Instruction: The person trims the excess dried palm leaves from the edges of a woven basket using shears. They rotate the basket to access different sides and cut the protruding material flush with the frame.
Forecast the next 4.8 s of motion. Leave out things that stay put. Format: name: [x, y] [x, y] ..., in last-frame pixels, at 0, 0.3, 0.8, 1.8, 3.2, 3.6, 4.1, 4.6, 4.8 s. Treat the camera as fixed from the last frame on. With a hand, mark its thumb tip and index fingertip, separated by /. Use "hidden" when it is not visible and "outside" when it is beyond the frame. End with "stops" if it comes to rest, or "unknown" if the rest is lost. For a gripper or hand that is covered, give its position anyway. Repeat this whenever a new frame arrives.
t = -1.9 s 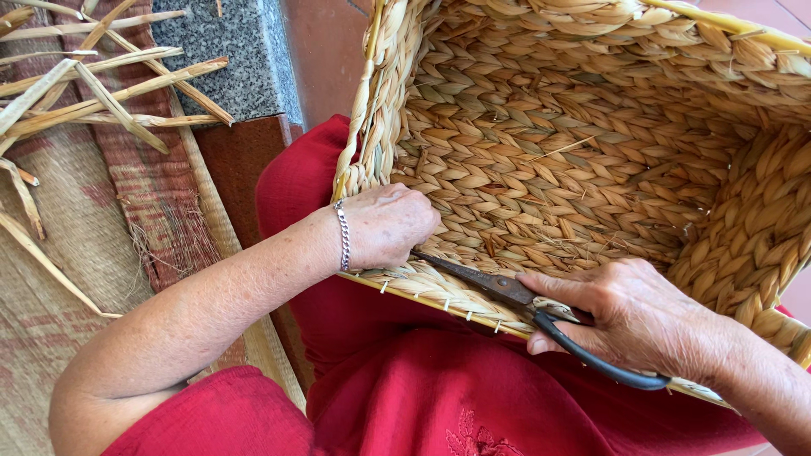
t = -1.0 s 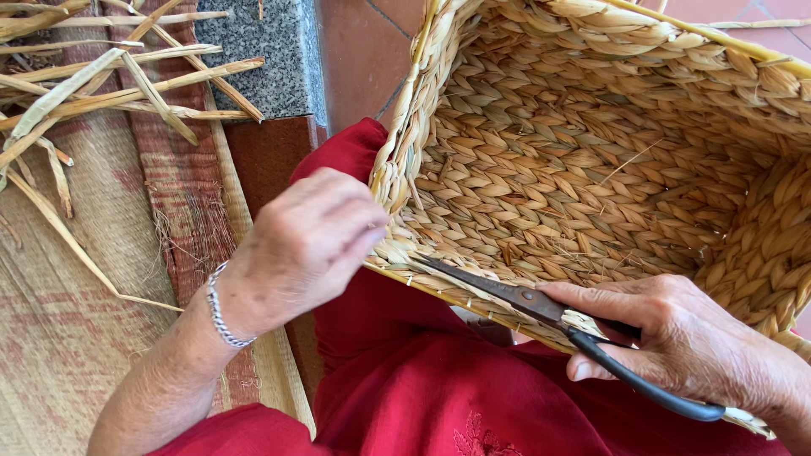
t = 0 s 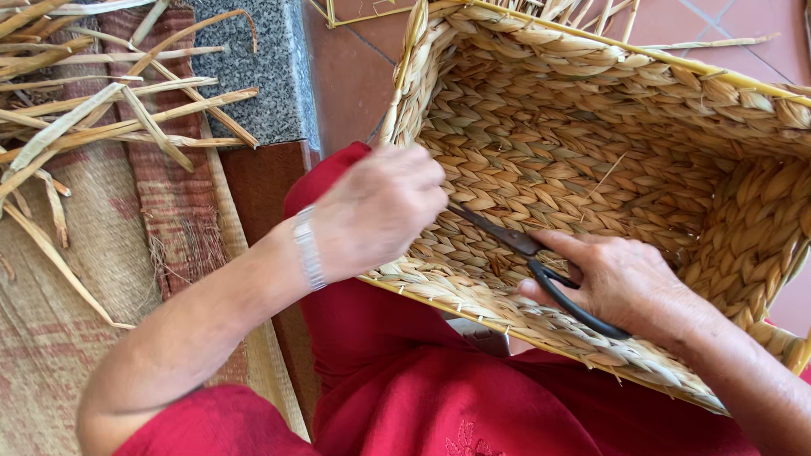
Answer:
rectangular woven basket: [589, 190] [595, 199] [588, 190] [585, 187] [578, 187] [601, 190] [583, 204] [568, 200] [569, 206]
black-handled shears: [528, 251] [548, 257] [506, 256] [493, 251] [492, 249] [495, 248] [603, 148] [600, 145] [580, 139]
left hand: [420, 213]/[419, 211] [427, 220]/[428, 210] [436, 186]/[447, 166] [437, 186]/[439, 174] [409, 162]/[401, 114] [392, 178]/[403, 136] [427, 130]/[426, 81] [469, 86]/[459, 76] [465, 93]/[457, 85]
right hand: [521, 289]/[535, 232] [543, 290]/[554, 246] [519, 254]/[548, 294] [496, 242]/[530, 296] [491, 285]/[492, 234] [492, 287]/[502, 238] [599, 171]/[598, 153] [600, 167]/[601, 160] [578, 161]/[584, 157]

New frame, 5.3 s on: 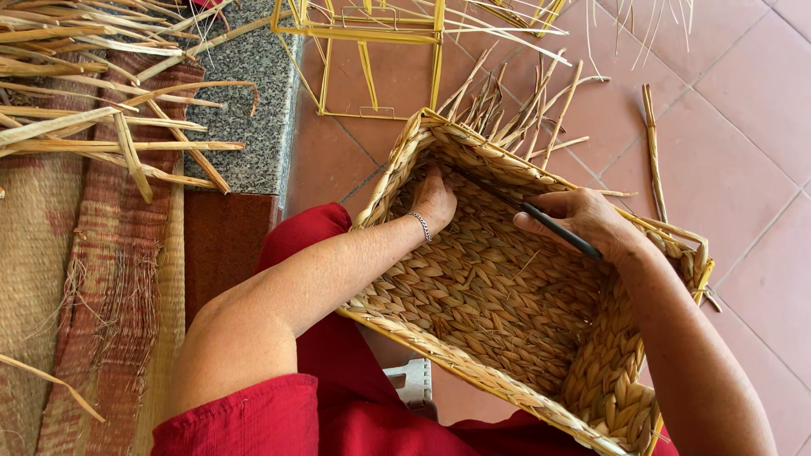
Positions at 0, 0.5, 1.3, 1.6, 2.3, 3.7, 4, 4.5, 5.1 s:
rectangular woven basket: [520, 279] [520, 280] [517, 272] [515, 275] [511, 274] [513, 276] [519, 273] [521, 267] [567, 241]
black-handled shears: [523, 206] [522, 208] [529, 216] [526, 213] [514, 202] [562, 254] [645, 287] [763, 310] [769, 340]
left hand: [446, 185]/[439, 175] [446, 184]/[441, 178] [444, 179]/[432, 168] [443, 164]/[432, 147] [429, 157]/[420, 145] [424, 284]/[428, 267] [423, 141]/[428, 98] [413, 168]/[422, 126] [461, 137]/[481, 76]
right hand: [516, 220]/[524, 218] [517, 222]/[526, 233] [532, 227]/[529, 219] [529, 222]/[528, 225] [516, 208]/[516, 214] [560, 280]/[563, 247] [641, 325]/[646, 277] [753, 317]/[736, 331] [781, 360]/[739, 346]

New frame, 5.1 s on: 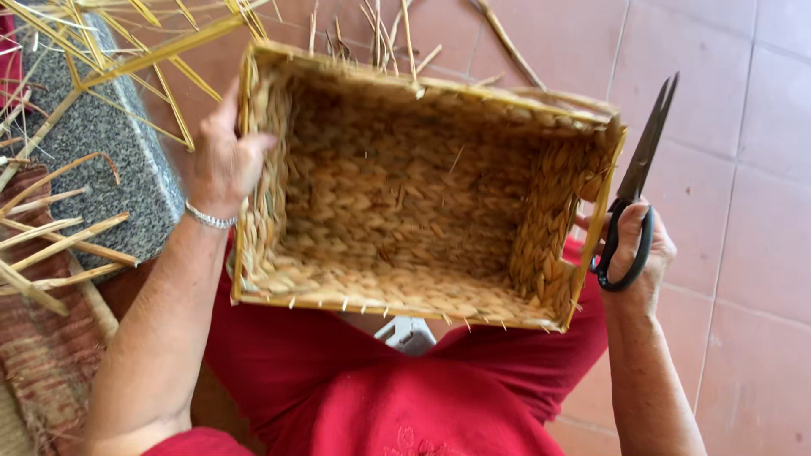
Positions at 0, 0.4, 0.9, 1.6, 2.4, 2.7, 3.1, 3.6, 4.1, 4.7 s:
rectangular woven basket: [418, 190] [417, 182] [414, 189] [398, 204] [383, 199] [384, 205] [386, 217] [385, 220] stops
black-handled shears: [629, 193] [582, 211] [541, 243] [499, 288] [517, 281] [504, 272] [494, 269] [493, 267] [490, 269] [495, 274]
left hand: [267, 137]/[248, 66] [315, 104]/[312, 60] [330, 112]/[348, 66] [372, 134]/[373, 98] [455, 262]/[455, 256] [461, 264]/[459, 261] [458, 264]/[462, 271] [459, 265]/[462, 275] [457, 269]/[460, 277] [443, 284]/[455, 268]
right hand: [640, 209]/[613, 207] [603, 210]/[571, 219] [544, 245]/[519, 251] [507, 276]/[487, 286] [530, 275]/[527, 313] [505, 261]/[518, 300] [489, 250]/[495, 284] [485, 248]/[493, 280] [478, 267]/[489, 288] [483, 266]/[503, 289]

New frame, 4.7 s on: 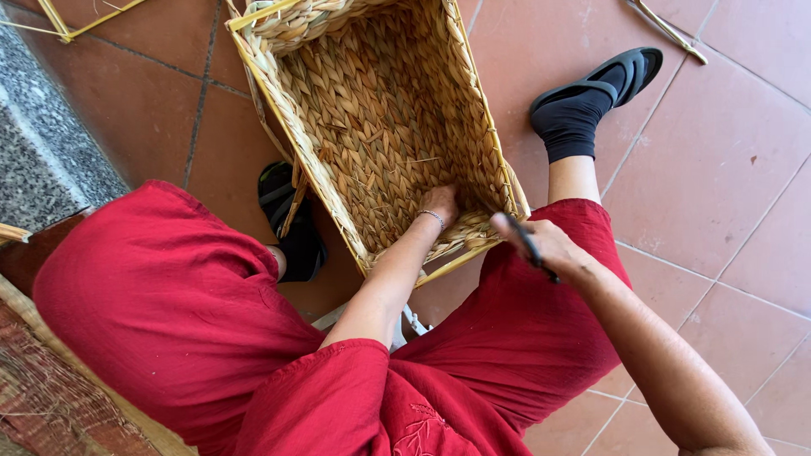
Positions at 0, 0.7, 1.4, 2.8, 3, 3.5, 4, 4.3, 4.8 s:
rectangular woven basket: [378, 124] [391, 122] [385, 123] [396, 126] [394, 128] [384, 127] [372, 140] stops
black-handled shears: [512, 228] [494, 232] [486, 224] [488, 231] [484, 227] [480, 221] [481, 212] [474, 191] [472, 184]
left hand: [443, 206]/[459, 185] [457, 204]/[457, 196] [462, 203]/[460, 195] [457, 206]/[459, 200] [460, 205]/[462, 200] [450, 183]/[450, 180] [436, 135]/[434, 127] [434, 134]/[431, 138] [434, 133]/[435, 137]
right hand: [498, 222]/[517, 242] [494, 239]/[500, 236] [485, 230]/[495, 226] [489, 245]/[500, 242] [475, 242]/[495, 233] [469, 239]/[488, 218] [487, 209]/[489, 237] [482, 177]/[477, 206] [462, 193]/[467, 204]

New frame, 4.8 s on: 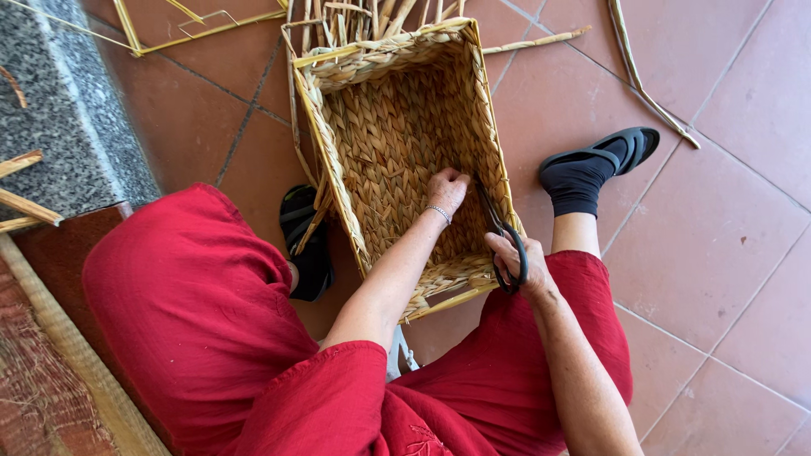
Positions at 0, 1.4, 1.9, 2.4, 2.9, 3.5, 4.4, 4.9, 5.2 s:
rectangular woven basket: [405, 171] [427, 154] [444, 161] [442, 149] [500, 169] [505, 177] [492, 178] stops
black-handled shears: [499, 229] [433, 241] [419, 230] [526, 202] [561, 250] [542, 260] [524, 227] [499, 158] [487, 173]
left hand: [465, 178]/[464, 181] [327, 114]/[324, 106] [358, 180]/[363, 184] [380, 180]/[395, 176] [437, 207]/[423, 174] [437, 201]/[431, 176] [461, 87]/[461, 95] [466, 83]/[464, 95] [452, 74]/[452, 86]
right hand: [489, 235]/[492, 247] [405, 262]/[434, 233] [405, 241]/[424, 219] [489, 217]/[518, 190] [530, 257]/[551, 240] [523, 263]/[545, 245] [542, 234]/[513, 216] [538, 145]/[472, 162] [514, 162]/[464, 177]

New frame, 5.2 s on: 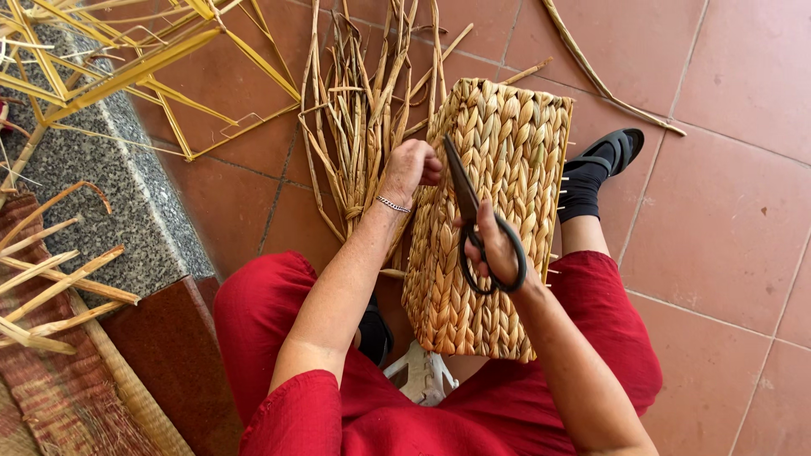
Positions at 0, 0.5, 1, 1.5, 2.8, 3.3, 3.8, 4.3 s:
rectangular woven basket: [488, 219] [483, 229] [482, 226] [496, 211] [481, 225] [511, 236] [516, 211] [522, 232]
black-handled shears: [473, 218] [484, 200] [470, 170] [550, 226] [574, 290] [526, 290] [570, 278] [659, 259]
left hand: [428, 147]/[430, 156] [450, 102]/[442, 103] [444, 105]/[440, 109] [446, 187]/[447, 157] [455, 296]/[444, 234] [466, 288]/[464, 257] [438, 262]/[436, 273] [451, 228]/[424, 197]
right hand: [489, 205]/[456, 226] [517, 188]/[461, 210] [499, 154]/[448, 183] [524, 239]/[533, 228] [543, 297]/[563, 279] [496, 305]/[536, 285] [538, 291]/[578, 274] [655, 260]/[637, 259]

